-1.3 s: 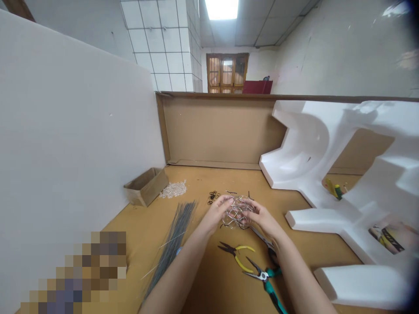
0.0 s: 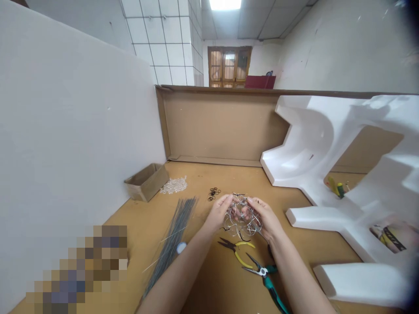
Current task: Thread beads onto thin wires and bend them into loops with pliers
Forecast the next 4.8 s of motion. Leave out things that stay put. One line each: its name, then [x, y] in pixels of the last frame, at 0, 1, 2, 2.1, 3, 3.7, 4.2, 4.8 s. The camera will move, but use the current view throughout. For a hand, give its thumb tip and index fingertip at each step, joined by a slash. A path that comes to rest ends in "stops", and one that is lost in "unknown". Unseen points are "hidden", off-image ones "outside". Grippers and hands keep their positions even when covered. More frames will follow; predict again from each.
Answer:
looped wire ornament: [240, 217] [240, 218] [240, 213] [241, 213] [241, 212] [240, 192] [235, 185] [235, 185]
left hand: [233, 197]/[238, 202] [237, 201]/[234, 197] [232, 199]/[236, 203] [231, 199]/[236, 202] [234, 202]/[232, 204] [218, 187]/[217, 187] [214, 241]/[217, 229] [221, 262]/[227, 250]
right hand: [249, 200]/[249, 206] [246, 201]/[242, 206] [245, 202]/[244, 202] [247, 201]/[246, 204] [252, 202]/[256, 195] [250, 183]/[251, 183] [248, 183]/[249, 181] [260, 217]/[261, 212]

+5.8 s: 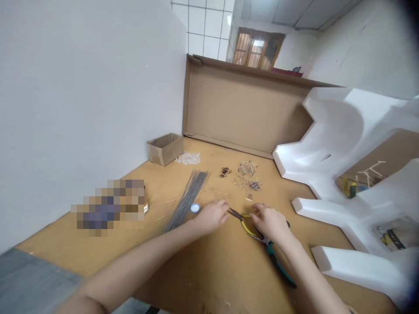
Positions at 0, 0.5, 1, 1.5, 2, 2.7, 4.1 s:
small bunch of thin wires: hidden hidden [232, 166] [243, 191] [241, 198] [237, 184] [249, 172]
left hand: [226, 214]/[228, 211] [205, 195]/[204, 196] [233, 172]/[229, 173] [246, 189]/[243, 189] [246, 196]/[243, 200] [241, 180]/[238, 181] [199, 190]/[198, 189]
right hand: [253, 214]/[253, 209] [238, 213]/[237, 208] [244, 202]/[239, 198] [241, 206]/[238, 210] [239, 210]/[238, 212] [232, 213]/[228, 213] [240, 204]/[237, 204]

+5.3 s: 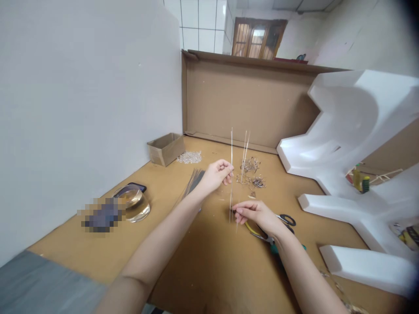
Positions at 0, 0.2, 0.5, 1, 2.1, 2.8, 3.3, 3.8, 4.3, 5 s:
small bunch of thin wires: [238, 178] [236, 180] [236, 182] [242, 173] [242, 183] [246, 185] [230, 172] [246, 167] [259, 166] [274, 164]
left hand: [235, 168]/[232, 171] [236, 169]/[234, 172] [237, 169]/[235, 172] [244, 178]/[247, 180] [241, 191]/[238, 197] [244, 194]/[241, 201] [235, 177]/[233, 181] [202, 168]/[202, 163] [195, 170]/[195, 171] [254, 197]/[250, 195]
right hand: [237, 210]/[232, 210] [235, 214]/[230, 213] [234, 217]/[229, 218] [240, 211]/[237, 215] [232, 215]/[234, 225] [231, 215]/[234, 225] [233, 212]/[230, 213] [241, 204]/[238, 203] [250, 199]/[245, 198] [258, 201]/[254, 204]

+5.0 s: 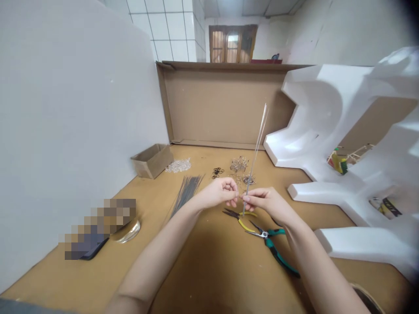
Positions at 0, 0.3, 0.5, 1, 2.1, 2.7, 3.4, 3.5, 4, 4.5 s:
small bunch of thin wires: [255, 160] [252, 160] [249, 161] [263, 155] [281, 152] [281, 159] [273, 159] stops
small white bead: [238, 195] [238, 196] [240, 196] [243, 196] [243, 198] [248, 194] hidden hidden hidden hidden
left hand: [240, 195]/[237, 193] [239, 198]/[238, 198] [242, 199]/[239, 199] [245, 213]/[239, 204] [244, 200]/[244, 207] [243, 200]/[241, 210] [250, 191]/[248, 193] [250, 192]/[248, 194] [250, 193]/[250, 197] [248, 190]/[244, 195]
right hand: [244, 198]/[242, 202] [242, 202]/[243, 209] [242, 202]/[241, 209] [246, 197]/[246, 204] [245, 194]/[245, 201] [254, 183]/[251, 188] [247, 188]/[248, 200] [247, 189]/[246, 201] [246, 188]/[240, 193] [254, 184]/[250, 183]

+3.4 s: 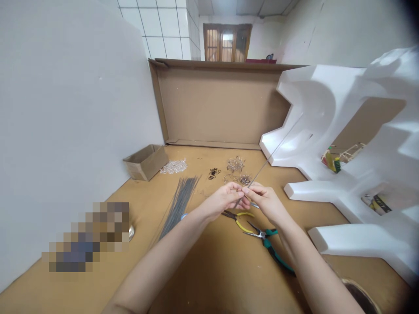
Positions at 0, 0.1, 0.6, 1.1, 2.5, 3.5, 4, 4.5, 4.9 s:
small bunch of thin wires: [270, 160] [270, 160] [274, 160] [272, 161] [272, 167] [264, 166] [258, 161] [260, 156] [259, 160]
green-handled pliers: [266, 238] [266, 238] [266, 238] [266, 238] [266, 238] [266, 238] [266, 239] [273, 229] [262, 224]
left hand: [247, 193]/[245, 194] [247, 194]/[245, 195] [247, 194]/[247, 198] [244, 191]/[241, 197] [246, 195]/[246, 199] [238, 189]/[236, 194] [233, 186]/[234, 190] [233, 187]/[232, 190] [233, 189]/[232, 193]
right hand: [244, 189]/[244, 201] [243, 190]/[243, 202] [243, 189]/[237, 194] [250, 185]/[246, 184] [253, 184]/[250, 191] [275, 218]/[274, 220] [279, 259]/[264, 226] [279, 239]/[268, 227] [265, 230]/[251, 222]

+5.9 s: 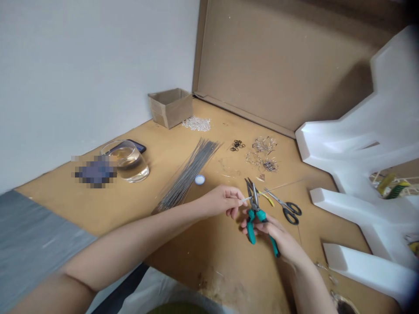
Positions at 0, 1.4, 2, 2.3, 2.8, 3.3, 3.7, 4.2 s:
small bunch of thin wires: [283, 185] [281, 189] [281, 190] [282, 190] [283, 191] [291, 195] stops
left hand: [246, 204]/[246, 207] [242, 207]/[250, 210] [241, 206]/[250, 209] [240, 206]/[250, 208] [242, 208]/[250, 209] [243, 209]/[243, 214] [245, 206]/[241, 214] [246, 209]/[242, 218]
right hand: [258, 225]/[247, 216] [255, 224]/[244, 214] [254, 223]/[244, 216] [251, 223]/[244, 219] [247, 219]/[244, 222] [244, 216]/[248, 223] [246, 218]/[245, 220] [247, 219]/[247, 223]

